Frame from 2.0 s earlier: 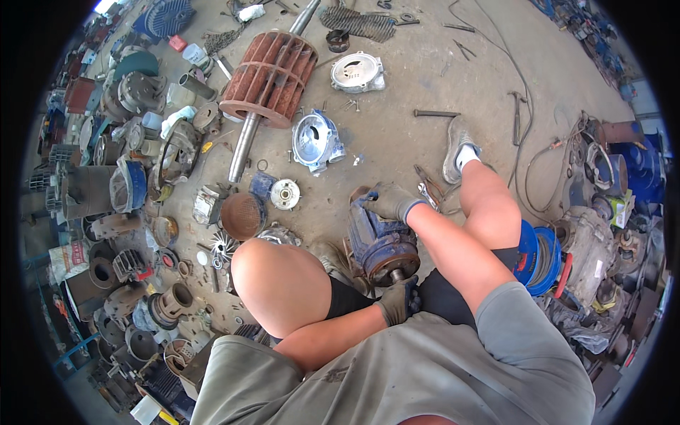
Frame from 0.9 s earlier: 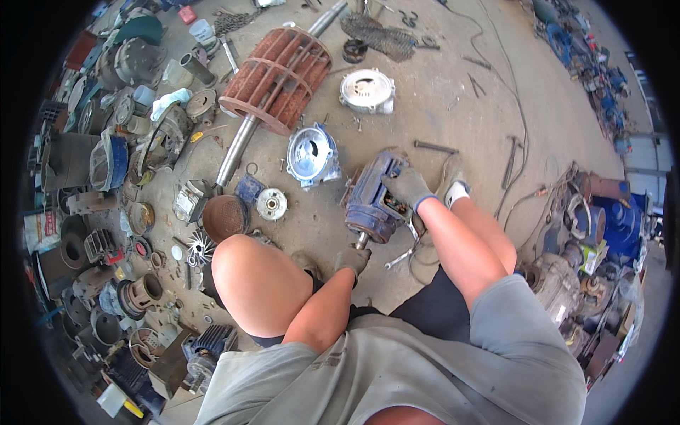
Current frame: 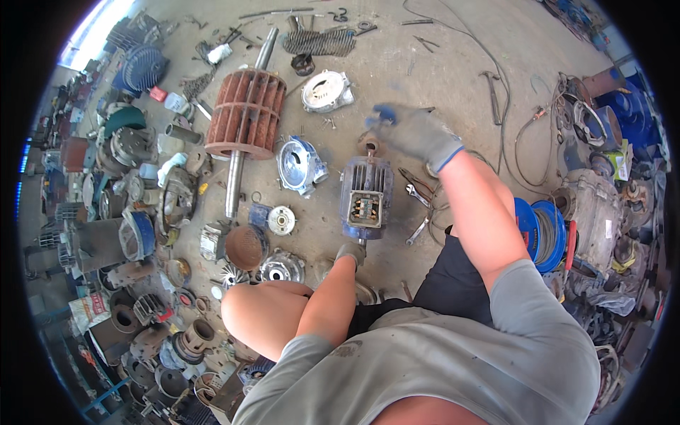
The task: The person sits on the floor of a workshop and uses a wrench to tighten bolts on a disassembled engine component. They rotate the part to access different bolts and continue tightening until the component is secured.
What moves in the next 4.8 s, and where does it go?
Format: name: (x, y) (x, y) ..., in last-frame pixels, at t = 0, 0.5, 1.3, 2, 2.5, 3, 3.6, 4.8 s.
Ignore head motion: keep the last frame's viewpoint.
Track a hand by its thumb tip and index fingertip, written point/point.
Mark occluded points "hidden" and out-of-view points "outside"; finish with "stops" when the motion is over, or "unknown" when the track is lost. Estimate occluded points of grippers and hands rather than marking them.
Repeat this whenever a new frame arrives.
rusty shaft coupling: (370, 143) (370, 143) (370, 114) (377, 110) hidden hidden hidden hidden
left hand: (361, 250)/(355, 251) (321, 152)/(312, 144) (389, 173)/(378, 169) (252, 377)/(252, 362) (298, 43)/(298, 58) outside/(296, 12) unknown
right hand: (368, 123)/(378, 115) (371, 123)/(394, 110) (389, 118)/(394, 111) (597, 239)/(604, 246) (582, 139)/(588, 160) (534, 0)/(526, 16) outside outside

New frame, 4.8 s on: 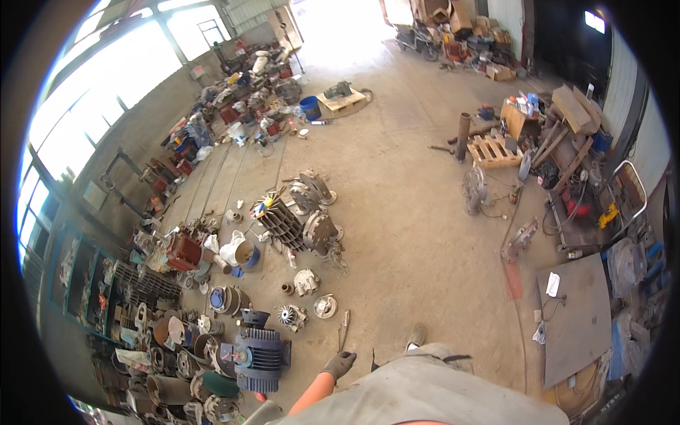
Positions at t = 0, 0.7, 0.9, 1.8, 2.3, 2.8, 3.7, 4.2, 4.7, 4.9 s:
left hand: (355, 357)/(351, 358) (351, 257)/(350, 260) (350, 182)/(350, 189) (362, 137)/(361, 144) (351, 96)/(350, 101) (368, 97)/(368, 103) (352, 72)/(353, 76) (335, 66)/(336, 70) (315, 52)/(310, 57) (307, 47)/(303, 53)
right hand: (483, 370)/(496, 369) (488, 241)/(487, 244) (477, 247)/(477, 252) (447, 110)/(447, 112) (432, 103)/(432, 106) (411, 57)/(411, 59) (377, 50)/(381, 51) (362, 57)/(365, 58) (343, 55)/(346, 56) (313, 43)/(312, 44)

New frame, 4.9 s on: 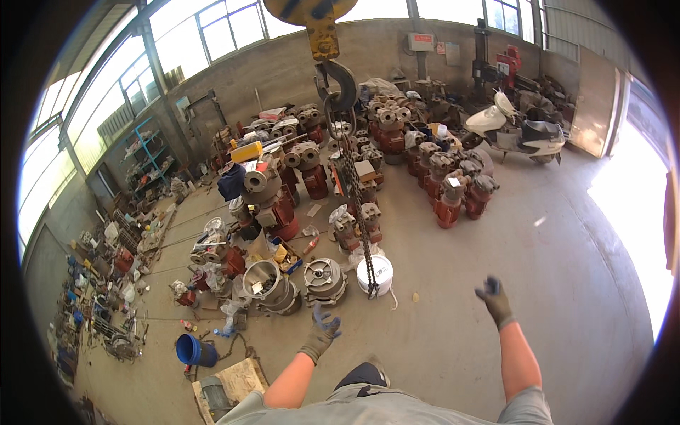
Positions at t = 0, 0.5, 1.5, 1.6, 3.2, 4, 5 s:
orange crane remote control: hidden hidden (400, 191) (404, 197) (420, 206) (350, 247) (237, 284)
lifting chain sling with ring: (357, 207) (357, 207) (357, 207) (357, 207) (295, 281) (236, 404) (157, 397)
crane hook with yellow block: (337, 87) (337, 87) (337, 87) (337, 87) (193, 180) (70, 352) hidden
left hand: (338, 317)/(324, 305) (329, 183)/(337, 173) (397, 195)/(399, 178) (403, 197)/(406, 181) (285, 232)/(283, 236) (162, 377)/(165, 380) (112, 371)/(115, 374)
right hand: (474, 295)/(486, 282) (341, 67)/(328, 70) (401, 166)/(383, 176) (402, 175)/(385, 186) (424, 207)/(413, 209) (353, 247)/(345, 255) (239, 287)/(238, 290)

